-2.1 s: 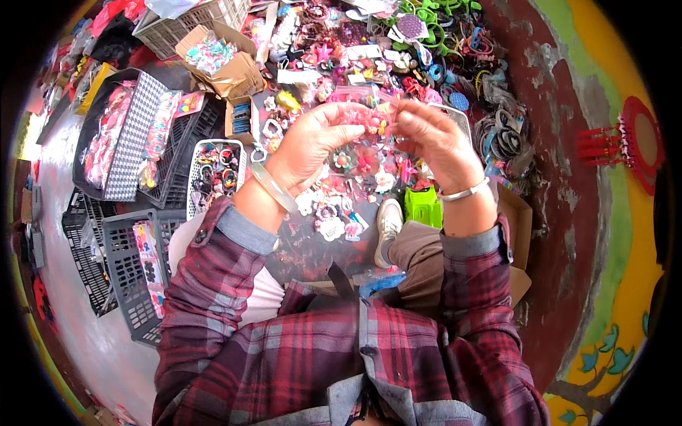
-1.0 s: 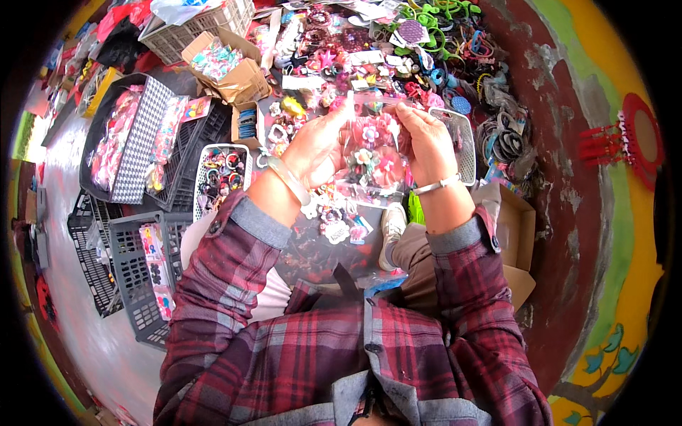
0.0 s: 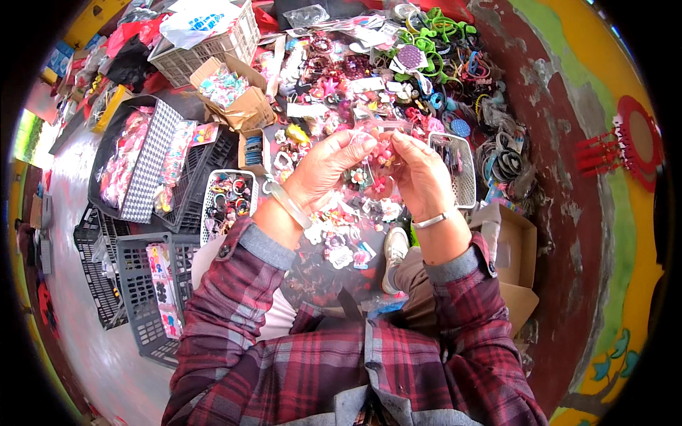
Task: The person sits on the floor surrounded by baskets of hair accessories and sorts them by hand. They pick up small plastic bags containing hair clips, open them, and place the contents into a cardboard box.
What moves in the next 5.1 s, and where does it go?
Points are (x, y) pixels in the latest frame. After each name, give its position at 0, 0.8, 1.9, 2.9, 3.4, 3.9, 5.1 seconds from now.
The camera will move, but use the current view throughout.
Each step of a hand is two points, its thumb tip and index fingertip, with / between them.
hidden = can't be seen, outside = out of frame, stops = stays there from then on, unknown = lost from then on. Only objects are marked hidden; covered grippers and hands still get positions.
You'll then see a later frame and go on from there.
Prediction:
clear plastic bag of flower hair clips: (377, 168) (370, 170) (371, 197) (336, 158) (359, 175) (369, 180) (367, 183)
left hand: (372, 143)/(380, 133) (354, 129)/(372, 128) (371, 160)/(384, 145) (313, 117)/(332, 109) (340, 131)/(360, 127) (353, 144)/(366, 142) (332, 129)/(347, 133)
right hand: (401, 136)/(386, 135) (405, 136)/(392, 136) (384, 159)/(384, 151) (427, 153)/(425, 144) (388, 154)/(382, 139) (395, 147)/(389, 143) (409, 146)/(402, 149)

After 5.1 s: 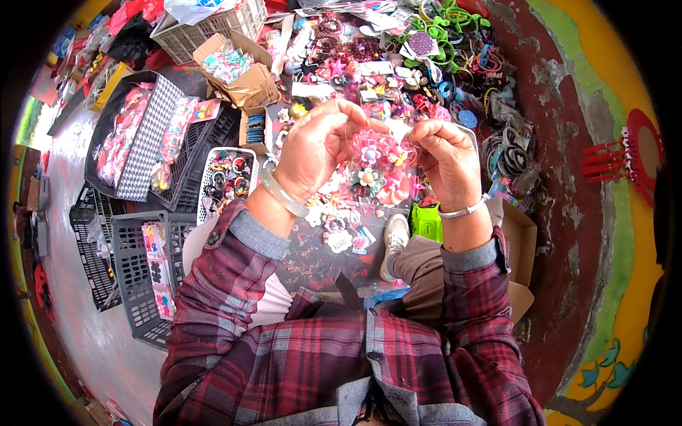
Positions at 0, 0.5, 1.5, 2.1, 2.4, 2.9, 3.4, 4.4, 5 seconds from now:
clear plastic bag of flower hair clips: (378, 166) (370, 153) (384, 152) (378, 156) (373, 128) (387, 122) (386, 128) (379, 129) (377, 132)
left hand: (344, 107)/(361, 113) (364, 116)/(365, 105) (370, 126)/(372, 129) (357, 117)/(366, 125) (333, 112)/(347, 113) (351, 113)/(362, 123) (341, 97)/(365, 102) (373, 140)/(378, 124) (360, 119)/(373, 113)
right hand: (424, 132)/(416, 134) (441, 115)/(428, 104) (410, 141)/(413, 142) (434, 115)/(417, 124) (396, 133)/(385, 131) (429, 118)/(417, 123) (437, 117)/(419, 120) (428, 120)/(416, 120) (422, 121)/(412, 122)

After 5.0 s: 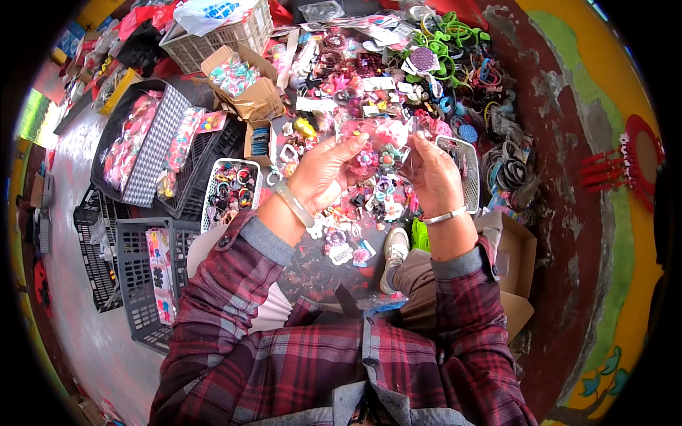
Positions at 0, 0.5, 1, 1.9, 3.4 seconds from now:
clear plastic bag of flower hair clips: (376, 148) (375, 149) (393, 138) (399, 138) (386, 145)
left hand: (360, 135)/(373, 129) (338, 116)/(372, 126) (359, 134)/(370, 144) (371, 144)/(369, 162) (349, 127)/(354, 138)
right hand: (420, 138)/(410, 138) (420, 138)/(408, 139) (438, 134)/(426, 132) (441, 132)/(432, 130) (433, 135)/(423, 136)

